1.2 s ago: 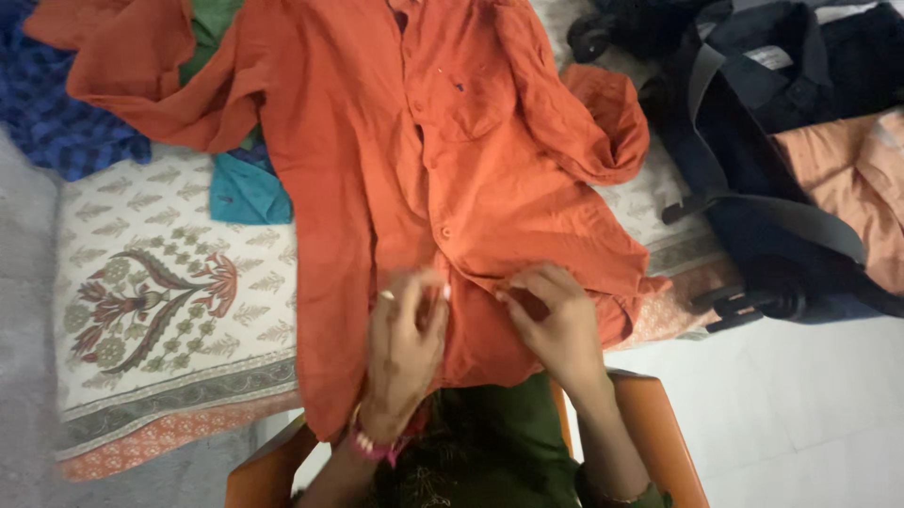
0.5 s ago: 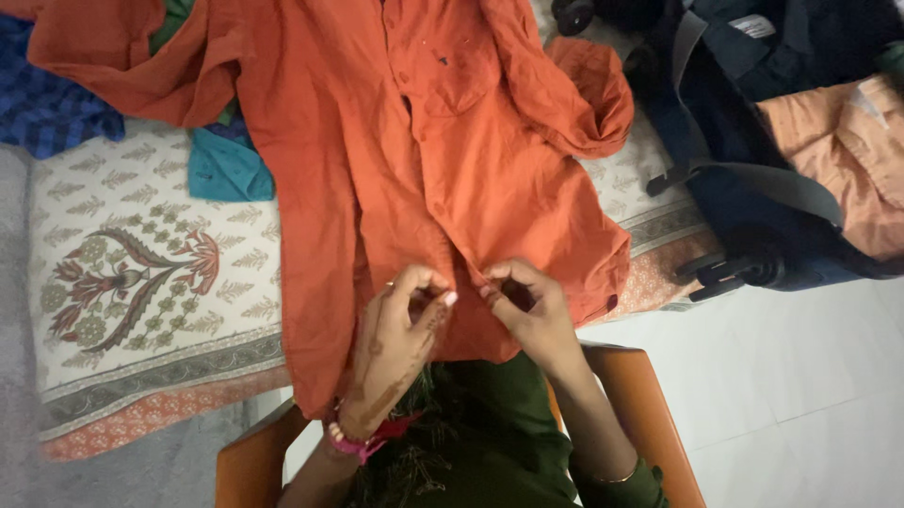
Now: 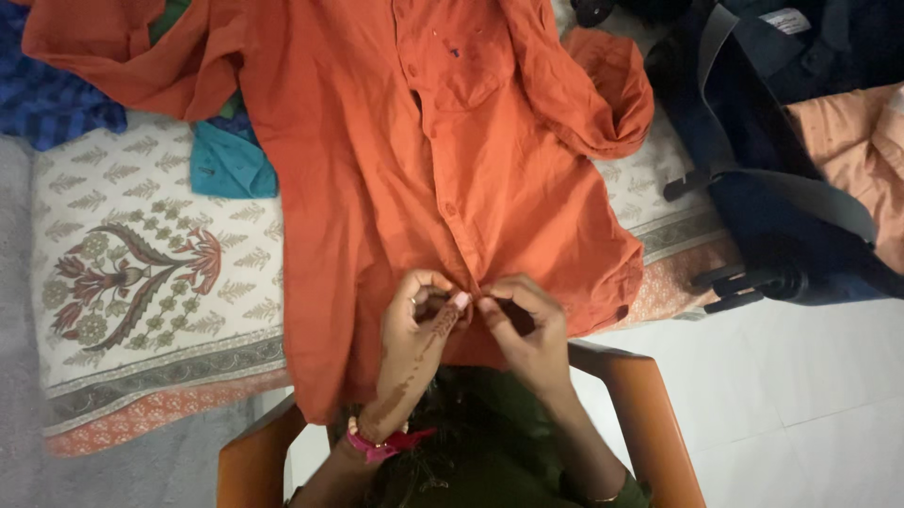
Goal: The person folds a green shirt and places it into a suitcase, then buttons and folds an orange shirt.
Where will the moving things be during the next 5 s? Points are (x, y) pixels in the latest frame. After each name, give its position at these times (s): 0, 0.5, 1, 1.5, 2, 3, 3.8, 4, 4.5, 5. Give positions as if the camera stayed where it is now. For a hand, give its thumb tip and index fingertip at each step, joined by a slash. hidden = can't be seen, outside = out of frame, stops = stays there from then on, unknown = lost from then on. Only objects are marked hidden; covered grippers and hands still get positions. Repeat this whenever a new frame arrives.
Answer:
orange button-up shirt: (431, 169) (437, 159) (440, 163) (449, 169) (434, 160) (422, 177) (439, 160) (445, 150) (436, 169) (439, 185)
left hand: (462, 298)/(451, 292) (469, 298)/(445, 291) (465, 296)/(435, 286) (468, 297)/(458, 272) (416, 110)/(442, 116) (349, 99)/(399, 106) (348, 83)/(384, 81) (346, 90)/(376, 83) (375, 95)/(386, 52) (467, 90)/(451, 50)
right hand: (484, 304)/(484, 297) (474, 307)/(484, 299) (497, 304)/(483, 293) (605, 211)/(599, 200) (565, 96)/(568, 71) (464, 120)/(460, 113) (528, 78)/(546, 62) (508, 68)/(506, 55) (444, 281)/(409, 280) (452, 266)/(427, 262)

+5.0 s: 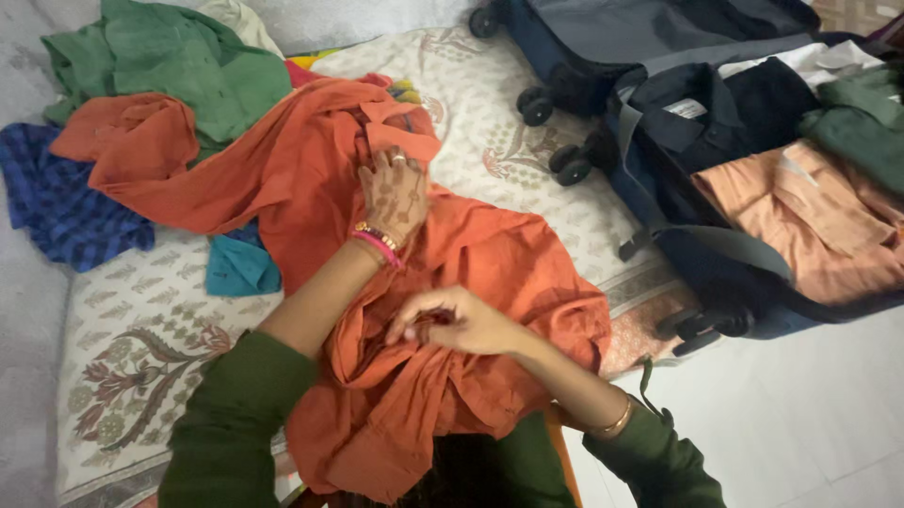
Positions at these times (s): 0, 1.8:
orange button-up shirt: (410, 268) (322, 106)
left hand: (429, 189)/(412, 161) outside
right hand: (424, 336)/(400, 334) (550, 54)/(551, 36)

